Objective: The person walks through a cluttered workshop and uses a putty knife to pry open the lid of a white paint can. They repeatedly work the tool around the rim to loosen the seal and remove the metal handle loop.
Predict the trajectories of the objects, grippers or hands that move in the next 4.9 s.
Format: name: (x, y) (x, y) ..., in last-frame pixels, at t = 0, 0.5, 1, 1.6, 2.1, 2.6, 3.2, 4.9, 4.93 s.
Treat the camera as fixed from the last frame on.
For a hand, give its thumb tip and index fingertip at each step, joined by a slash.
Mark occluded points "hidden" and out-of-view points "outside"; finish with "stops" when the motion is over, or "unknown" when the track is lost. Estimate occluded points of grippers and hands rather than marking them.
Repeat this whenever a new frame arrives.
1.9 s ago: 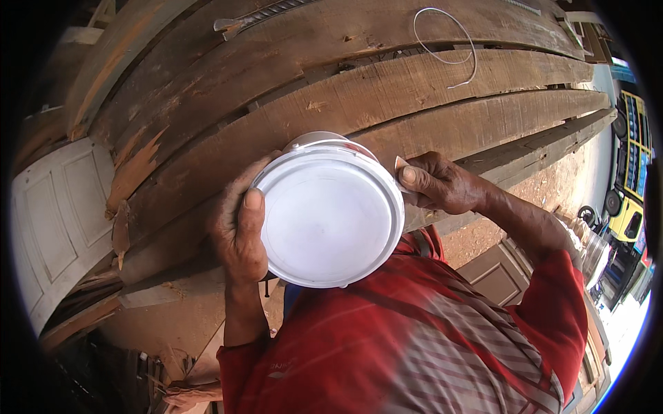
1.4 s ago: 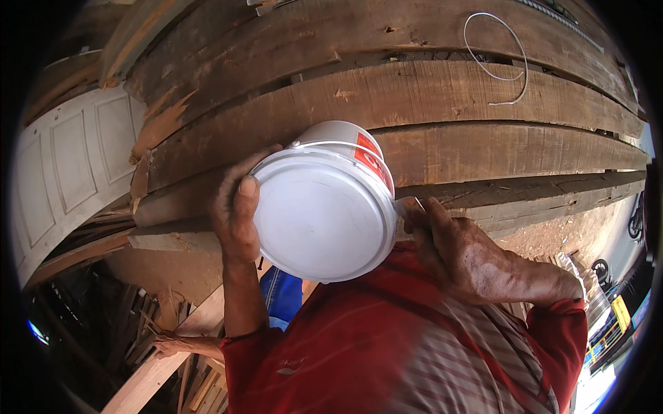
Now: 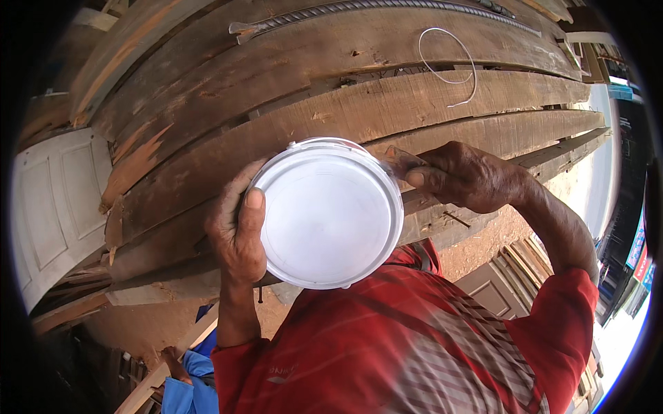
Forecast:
white plastic paint bucket: (326, 210) (321, 209) (319, 213) (336, 196) (338, 197) (337, 197) (332, 216) stops
round white bucket lid: (325, 216) (318, 223) (312, 219) (335, 197) (336, 198) (334, 211) (326, 219) (326, 227) (325, 226)
putty knife with wooden handle: (410, 168) (392, 180) (398, 185) (418, 175) (426, 168) (400, 174) (419, 200) (397, 186) (398, 185)
left hand: (252, 192)/(261, 162) (247, 196)/(256, 171) (258, 185)/(251, 169) (308, 145)/(289, 123) (303, 150)/(287, 129) (302, 165)/(301, 140) (300, 179)/(274, 159) (303, 192)/(281, 166) (302, 192)/(280, 165)
right hand: (409, 177)/(412, 184) (396, 170)/(410, 209) (414, 210)/(400, 185) (420, 204)/(423, 186) (418, 170)/(415, 181) (402, 172)/(399, 203) (426, 214)/(410, 210) (399, 183)/(396, 213) (400, 182)/(395, 213)

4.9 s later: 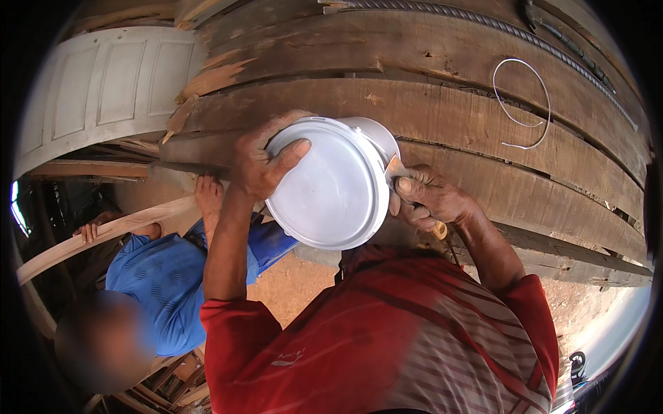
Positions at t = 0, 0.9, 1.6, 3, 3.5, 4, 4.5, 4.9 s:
white plastic paint bucket: (336, 180) (337, 163) (342, 151) (324, 164) (324, 164) (324, 164) (332, 157) (340, 157)
round white bucket lid: (324, 184) (333, 163) (340, 147) (320, 165) (320, 165) (320, 165) (330, 157) (338, 156)
putty knife with wooden handle: (402, 181) (432, 176) (427, 144) (499, 62) (286, 50) (411, 152) (403, 158) (401, 152)
loop of white wire: (522, 100) (522, 100) (522, 100) (496, 83) (233, 118) stops
left hand: (310, 143)/(308, 118) (410, 206)/(320, 117) (422, 169)/(340, 107) (337, 250)/(334, 242) (328, 251)/(327, 244) (281, 224)/(272, 212) (292, 139)/(264, 114) (300, 125)/(288, 108)
right hand: (400, 178)/(391, 207) (428, 196)/(429, 166) (436, 161)/(434, 169) (491, 78)/(497, 77) (306, 84)/(339, 72) (419, 174)/(421, 171) (410, 181)/(418, 172) (404, 187)/(417, 165)

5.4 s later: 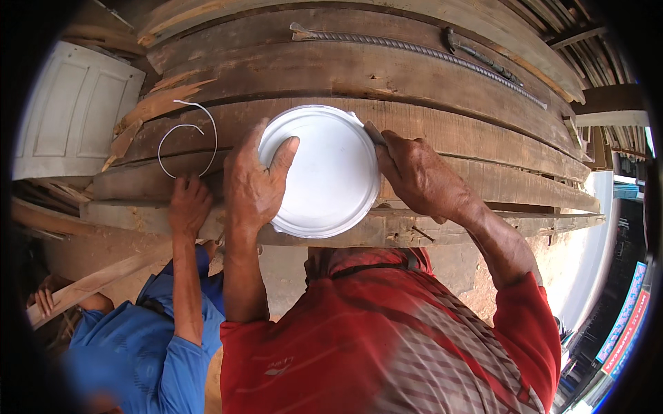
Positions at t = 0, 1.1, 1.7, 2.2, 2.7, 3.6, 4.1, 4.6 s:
white plastic paint bucket: (320, 172) (307, 182) (310, 174) (313, 176) (311, 172) (307, 162) (314, 163) (303, 168)
round white bucket lid: (319, 171) (299, 181) (309, 174) (313, 175) (307, 171) (305, 161) (314, 162) (303, 167)
putty knife with wooden handle: (377, 138) (370, 148) (361, 129) (369, 126) (369, 129) (380, 149) (388, 144) (372, 155)
left hand: (299, 141)/(264, 124) (279, 149)/(247, 135) (293, 142)/(256, 132) (296, 142)/(266, 125) (300, 166)/(238, 146) (291, 137)/(255, 121) (298, 143)/(261, 117) (291, 144)/(257, 122)
right hand: (380, 156)/(386, 156) (372, 136)/(376, 173) (373, 147)/(380, 148) (369, 114)/(378, 150) (371, 132)/(364, 145) (381, 152)/(378, 173) (396, 149)/(398, 178) (382, 159)/(373, 193)

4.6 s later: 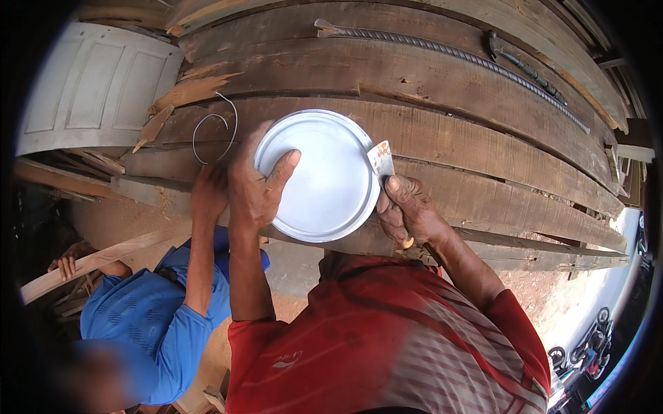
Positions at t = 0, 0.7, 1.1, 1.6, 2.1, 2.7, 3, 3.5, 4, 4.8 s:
white plastic paint bucket: (317, 176) (328, 176) (318, 176) (309, 170) (322, 173) (336, 181) (330, 187) (336, 192) (332, 186) (347, 197)
round white bucket lid: (316, 175) (318, 172) (318, 171) (314, 168) (315, 168) (310, 172) (310, 174) (301, 178) stops
putty knife with wooden handle: (385, 172) (398, 185) (398, 186) (396, 163) (391, 160) (386, 171) (383, 172) (366, 174) (364, 196) (353, 202)
left hand: (302, 154)/(274, 127) (360, 212)/(328, 138) (366, 210)/(334, 142) (368, 205)/(337, 142) (370, 199)/(337, 139) (346, 205)/(348, 162) (346, 206)/(350, 174) (350, 209)/(321, 161) (340, 207)/(322, 164) (326, 214)/(332, 171)
right hand: (394, 179)/(382, 211) (403, 198)/(397, 211) (397, 215)/(401, 211) (391, 177)/(389, 194) (400, 162)/(388, 192) (387, 173)/(385, 197) (381, 173)/(376, 202) (369, 187)/(367, 181) (360, 202)/(358, 211) (370, 209)/(367, 197)

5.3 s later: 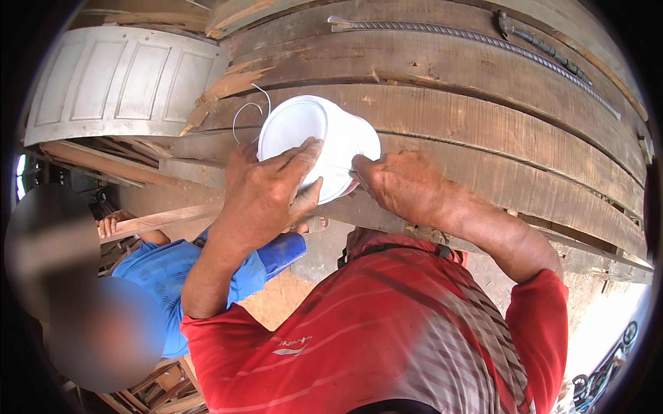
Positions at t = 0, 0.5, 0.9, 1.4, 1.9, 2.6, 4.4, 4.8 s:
white plastic paint bucket: (331, 148) (292, 146) (277, 162) stops
round white bucket lid: (301, 148) (305, 145) (313, 150) (320, 147) (313, 141) (294, 127) (229, 95) (288, 139)
putty knife with wooden handle: (352, 172) (400, 133) (375, 139) (376, 120) (371, 110) (348, 82) (227, 40) (269, 50)
left hand: (314, 179)/(319, 143) (337, 181)/(331, 150) (341, 206)/(316, 152) (318, 209)/(277, 143) (319, 208)/(275, 139) (267, 183)/(266, 130) (176, 137)/(223, 103) (258, 200)/(258, 139)
right hand: (368, 178)/(370, 168) (383, 153)/(377, 123) (382, 144)/(350, 125) (373, 136)/(357, 110) (361, 132)/(348, 100) (335, 108)/(329, 85) (205, 68)/(224, 52) (332, 139)/(312, 103)

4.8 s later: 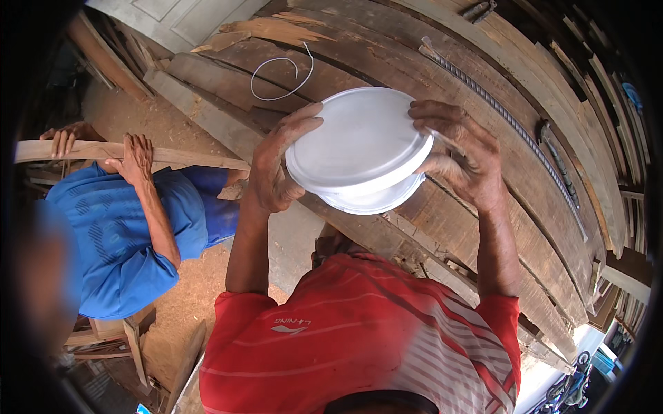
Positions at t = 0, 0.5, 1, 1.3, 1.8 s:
white plastic paint bucket: (365, 186) (365, 186) (372, 165) (373, 165) (382, 172)
round white bucket lid: (359, 141) (364, 152) (367, 156) (356, 154) (357, 155)
putty knife with wooden handle: (412, 52) (437, 111) (450, 155) (441, 174) (440, 193)
left hand: (305, 193)/(315, 117) (312, 174)/(292, 121) (337, 174)/(305, 127) (283, 181)/(293, 160) (285, 201)/(294, 200)
right hand: (410, 170)/(413, 127) (411, 183)/(434, 149) (414, 157)/(421, 147) (414, 177)/(426, 153) (422, 195)/(423, 186)

